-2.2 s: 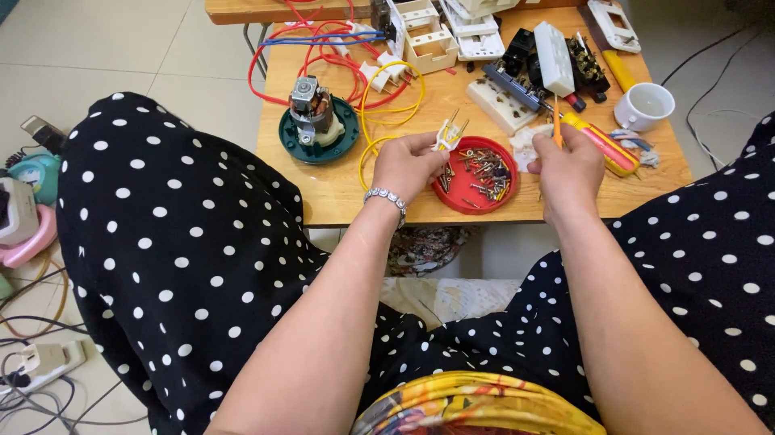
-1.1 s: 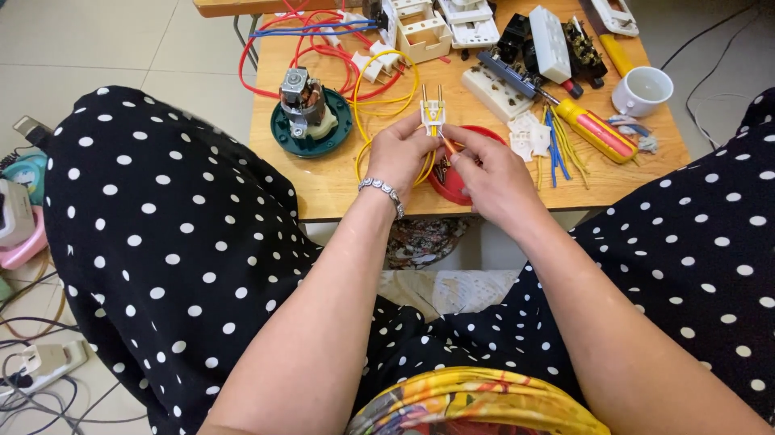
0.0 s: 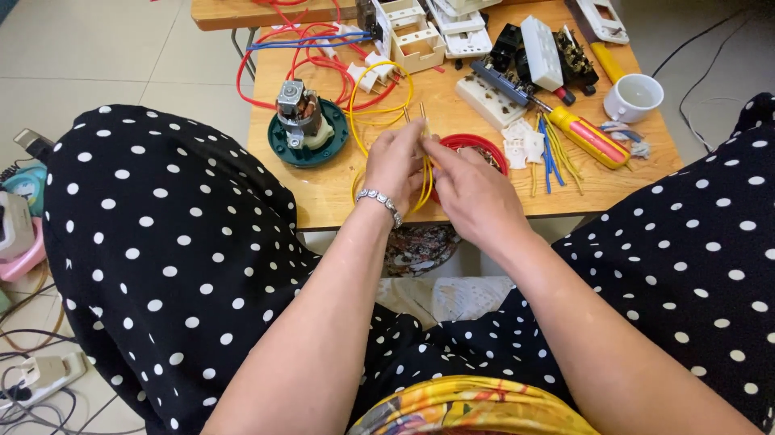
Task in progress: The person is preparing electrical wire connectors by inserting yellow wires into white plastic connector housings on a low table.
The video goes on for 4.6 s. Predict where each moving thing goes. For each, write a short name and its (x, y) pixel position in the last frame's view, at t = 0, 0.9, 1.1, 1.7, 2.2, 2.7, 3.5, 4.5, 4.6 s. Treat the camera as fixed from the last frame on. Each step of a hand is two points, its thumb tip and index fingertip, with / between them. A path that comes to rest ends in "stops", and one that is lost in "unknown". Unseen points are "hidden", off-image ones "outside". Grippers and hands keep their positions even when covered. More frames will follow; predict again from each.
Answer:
white plastic plug housing: (423, 129) (418, 137) (414, 138) (408, 147) (415, 151) (410, 137) (438, 153) (510, 135) (517, 135)
small orange screwdriver: hidden hidden hidden (460, 152) (465, 149) (469, 147) (478, 128) (543, 123) (553, 124)
left hand: (422, 121)/(417, 132) (409, 133)/(415, 135) (407, 136)/(416, 139) (401, 134)/(402, 138) (408, 132)/(404, 135) (419, 149)/(404, 123) (450, 158)/(448, 144) (436, 137)/(427, 127) (436, 138)/(427, 130)
right hand: (444, 175)/(424, 143) (437, 176)/(415, 145) (434, 177)/(413, 147) (474, 168)/(456, 139) (464, 177)/(441, 153) (466, 160)/(462, 150) (460, 143)/(460, 136) (515, 141)/(525, 135) (531, 145)/(537, 138)

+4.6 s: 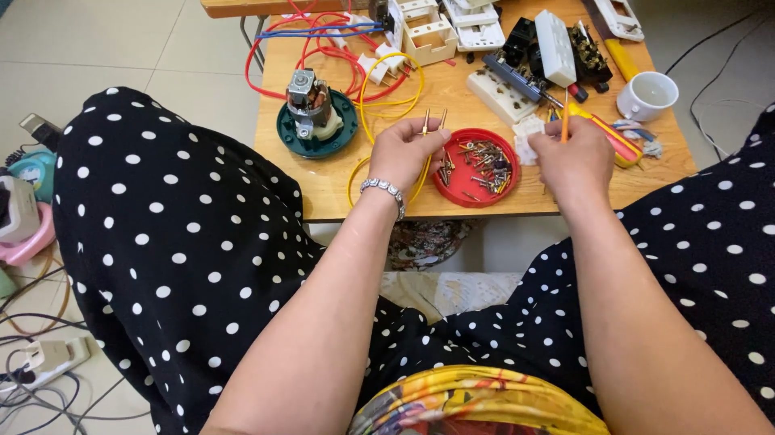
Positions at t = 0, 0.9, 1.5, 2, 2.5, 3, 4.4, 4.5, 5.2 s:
small orange screwdriver: (564, 123) (464, 151) (463, 151) (463, 154) (466, 154) (468, 151) (468, 148) (468, 147) (471, 152)
left hand: (446, 134)/(436, 126) (428, 127)/(431, 130) (433, 129)/(435, 134) (435, 134)/(437, 139) (435, 133)/(435, 138) (437, 133)/(437, 138) (449, 130)/(437, 132) (443, 130)/(434, 131) (441, 131)/(442, 136)
right hand: (541, 144)/(548, 137) (479, 171)/(474, 151) (486, 167)/(477, 154) (485, 165)/(476, 165) (481, 173)/(478, 157) (485, 171)/(473, 152) (486, 170)/(479, 151) (486, 168)/(478, 150) (481, 176)/(488, 164)

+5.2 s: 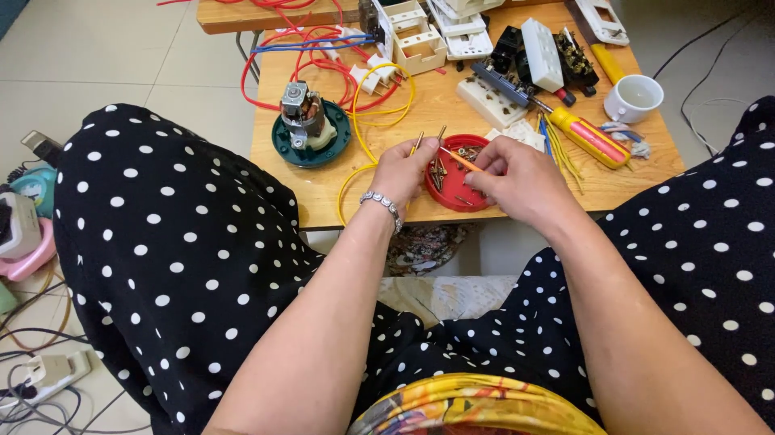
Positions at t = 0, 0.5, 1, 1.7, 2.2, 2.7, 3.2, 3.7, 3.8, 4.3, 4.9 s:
left hand: (434, 142)/(435, 145) (436, 143)/(438, 149) (445, 148)/(440, 152) (450, 152)/(444, 153) (452, 153)/(448, 154) (449, 152)/(445, 153) (438, 150)/(436, 149) (442, 158)/(439, 154) (443, 157)/(440, 152) (450, 155)/(437, 147) (429, 140)/(424, 129)
right hand: (474, 185)/(481, 173) (481, 175)/(475, 182) (479, 179)/(472, 182) (473, 181)/(470, 181) (481, 178)/(471, 181) (478, 173)/(471, 181) (482, 169)/(479, 177) (486, 172)/(483, 180) (485, 175)/(483, 181) (484, 173)/(482, 178) (479, 171)/(473, 153)

